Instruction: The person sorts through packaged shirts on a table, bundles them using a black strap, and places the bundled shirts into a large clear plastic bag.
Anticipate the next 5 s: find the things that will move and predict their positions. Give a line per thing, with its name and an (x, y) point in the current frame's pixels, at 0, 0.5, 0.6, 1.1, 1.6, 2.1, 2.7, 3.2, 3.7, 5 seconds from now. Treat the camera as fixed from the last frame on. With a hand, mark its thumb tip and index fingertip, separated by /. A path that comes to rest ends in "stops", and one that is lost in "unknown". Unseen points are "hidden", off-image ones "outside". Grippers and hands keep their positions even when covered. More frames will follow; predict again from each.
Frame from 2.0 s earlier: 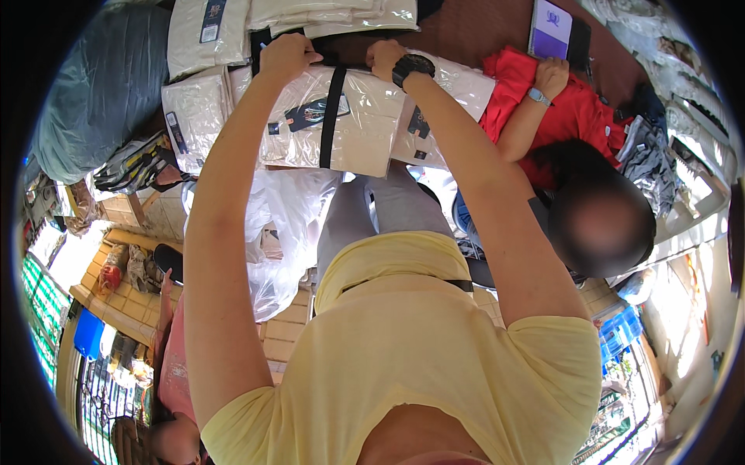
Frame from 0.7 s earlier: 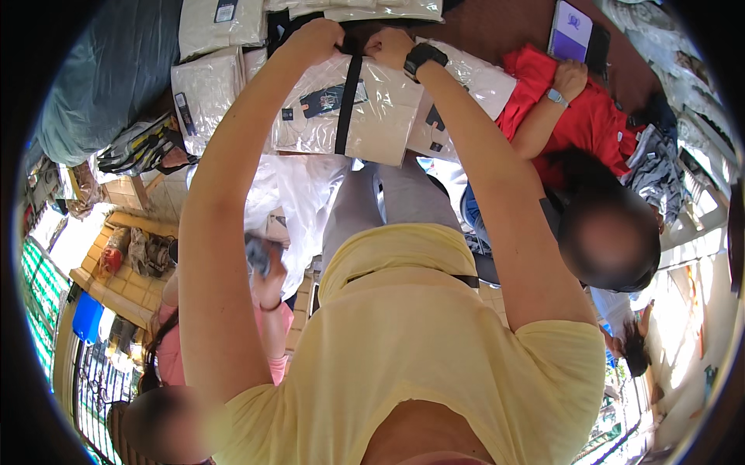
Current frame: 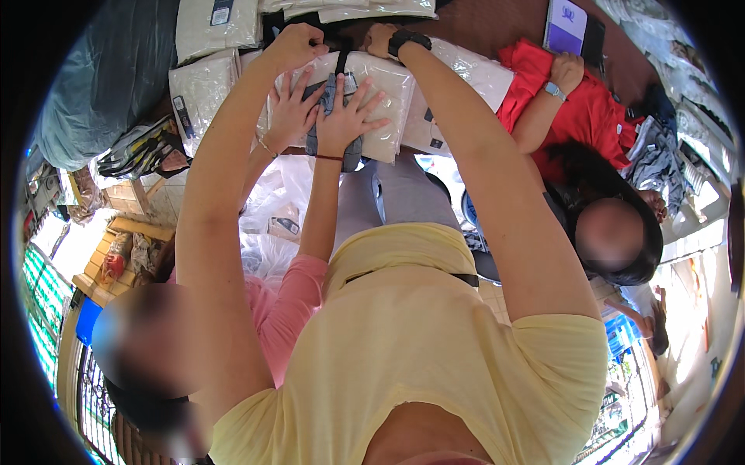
black tying strap: (341, 64) (349, 59) (342, 64) (344, 61) (339, 98) stops
left hand: (326, 50)/(316, 48) (332, 47)/(321, 45) (323, 53)/(312, 51) (320, 51)/(309, 51) (336, 33)/(329, 34) (342, 39)/(330, 40) (338, 29)/(332, 27) (354, 30)/(351, 32) (355, 37)/(349, 32) (352, 46)/(350, 38)
right hand: (362, 50)/(367, 44) (374, 45)/(382, 36) (365, 47)/(375, 37) (370, 44)/(381, 32) (358, 24)/(353, 35) (355, 48)/(356, 42) (366, 47)/(368, 45) (364, 50)/(369, 45) (360, 48)/(374, 41) (357, 54)/(379, 34)

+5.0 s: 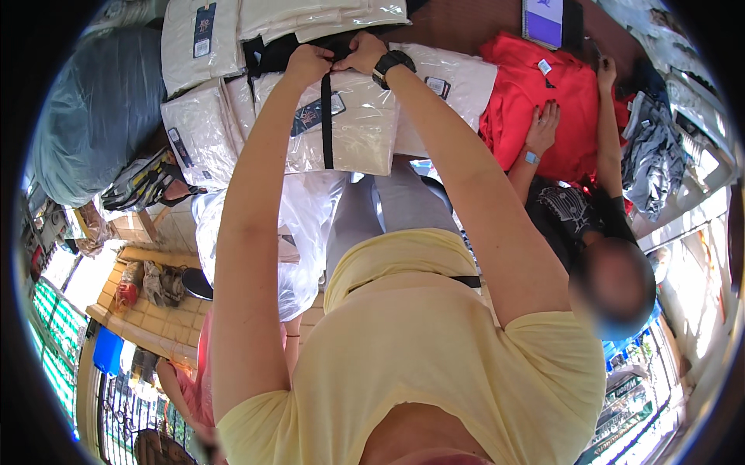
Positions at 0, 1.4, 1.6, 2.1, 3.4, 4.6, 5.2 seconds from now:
black tying strap: (326, 120) (324, 121) (331, 114) (328, 115) (307, 148) (289, 190) (289, 190)
left hand: (331, 64)/(328, 56) (321, 71)/(311, 74) (320, 70)/(312, 66) (314, 87)/(309, 83) (333, 61)/(328, 67) (293, 75)/(276, 59) (334, 91)/(323, 76)
right hand: (336, 71)/(355, 48) (325, 73)/(325, 63) (334, 66)/(336, 62) (344, 54)/(353, 52) (386, 93)/(388, 63) unknown

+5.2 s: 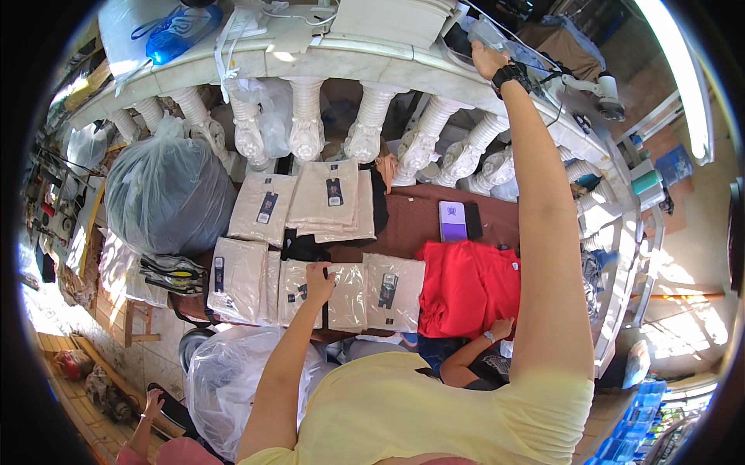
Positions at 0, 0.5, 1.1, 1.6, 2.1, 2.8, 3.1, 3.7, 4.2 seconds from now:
black tying strap: (325, 309) (325, 309) (325, 309) (325, 309) (325, 283) (325, 270) stops
small thread snips: hidden hidden hidden (424, 213) (363, 247) (344, 228) (324, 254) (338, 239) (332, 248)
left hand: (333, 275)/(328, 264) (342, 297)/(339, 291) (351, 293)/(350, 286) (310, 269)/(307, 264) (326, 256)/(319, 257) (321, 262)/(321, 256) (315, 251)/(321, 242) (330, 260)/(324, 257) (326, 246)/(314, 240)
right hand: (470, 46)/(475, 48) (462, 39)/(479, 52) (480, 53)/(482, 46) (430, 210)/(434, 212) (356, 254)/(354, 255) (333, 239)/(336, 238) (330, 260)/(332, 254) (331, 243)/(334, 238) (323, 258)/(328, 256)

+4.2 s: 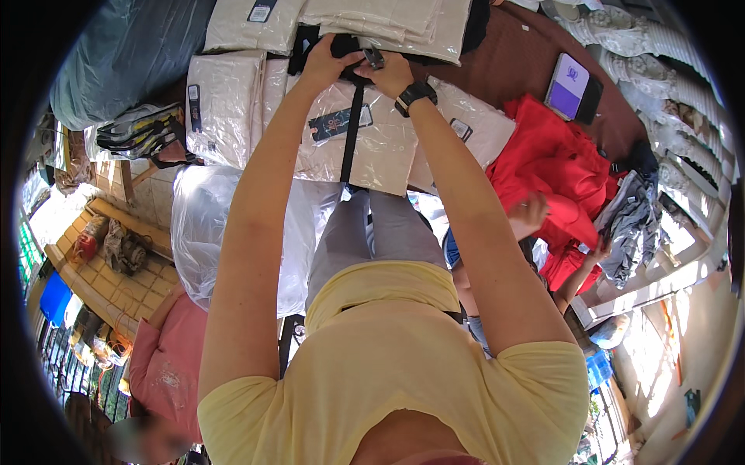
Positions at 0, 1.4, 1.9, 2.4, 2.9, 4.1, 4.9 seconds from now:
small thread snips: (374, 57) (425, 42) hidden hidden hidden hidden (407, 78)
left hand: (364, 55)/(345, 43) (367, 88)/(358, 72) (364, 67)/(366, 61) (365, 81)/(374, 65) (366, 81)/(376, 64) (364, 82)/(374, 62) (307, 140)/(283, 148)
right hand: (357, 72)/(366, 68) (393, 44)/(408, 40) (386, 67)/(398, 71) (371, 72)/(374, 81) (365, 72)/(374, 79) (359, 70)/(372, 78) (404, 75)/(413, 73)

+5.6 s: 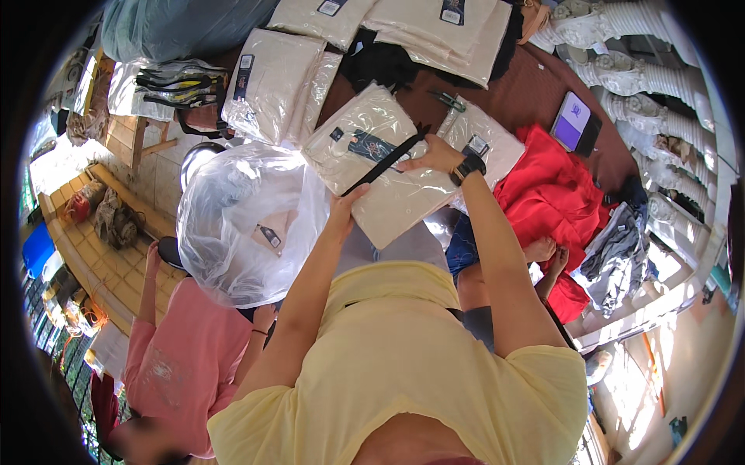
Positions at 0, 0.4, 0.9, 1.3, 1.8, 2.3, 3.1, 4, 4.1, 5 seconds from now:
bundle of packaged cream shirts: (380, 164) (397, 147) (383, 116) (395, 106) (384, 113) (379, 129) (378, 152) (377, 172) (379, 173) (533, 136)
black tying strap: (384, 164) hidden hidden hidden (389, 114) (379, 129) (381, 150) (379, 173) (380, 174) (534, 169)
left hand: (367, 187)/(357, 172) (362, 171)/(347, 141) (360, 149)/(313, 86) (376, 122)/(388, 65) (339, 108)/(337, 94) (340, 126)/(320, 131) (338, 166)/(336, 146) (330, 182)/(331, 165) (329, 183)/(329, 165) (467, 37)/(467, 38)
right hand: (402, 170)/(413, 140) (425, 159)/(432, 132) (416, 144)/(430, 106) (420, 128)/(448, 91) (443, 120)/(430, 118) (432, 121)/(430, 123) (433, 145)/(427, 141) (428, 174)/(422, 160) (434, 176)/(423, 165) (535, 195)/(524, 164)

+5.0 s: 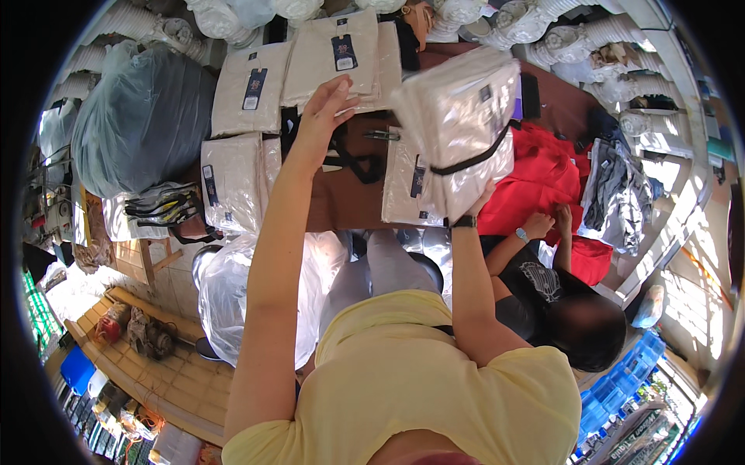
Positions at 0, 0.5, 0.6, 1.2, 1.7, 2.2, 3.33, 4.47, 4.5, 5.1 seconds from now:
bundle of packaged cream shirts: (460, 130) (458, 84) (451, 80) (451, 91) stops
black tying strap: (475, 159) (460, 71) (454, 69) (452, 78) stops
large clear plastic bag: (258, 296) (258, 296) (258, 296) (258, 296) (258, 296) (267, 305) (241, 341) stops
single packaged cream shirt with navy tag: hidden hidden hidden hidden hidden hidden (308, 282) (265, 306) (264, 304) (291, 260)
pile of black strap material: (343, 139) (343, 139) (343, 139) (343, 139) (312, 138) (306, 141) (306, 141) hidden hidden hidden
left hand: (342, 86)/(352, 83) (320, 230)/(321, 227) (326, 244)/(327, 241) (326, 279)/(320, 274) (312, 324)/(302, 320) (292, 306)/(287, 300) (267, 312)/(261, 306) (270, 343)/(261, 325) (272, 340)/(262, 322) (271, 312)/(262, 292)
right hand: (493, 181)/(472, 158) (475, 104)/(465, 95) (468, 102)/(459, 95) (422, 148)/(427, 139) (351, 146)/(353, 145) (282, 298)/(281, 298) (295, 247)/(298, 249) (306, 297)/(291, 266) (301, 298)/(287, 268) (327, 258)/(317, 230)

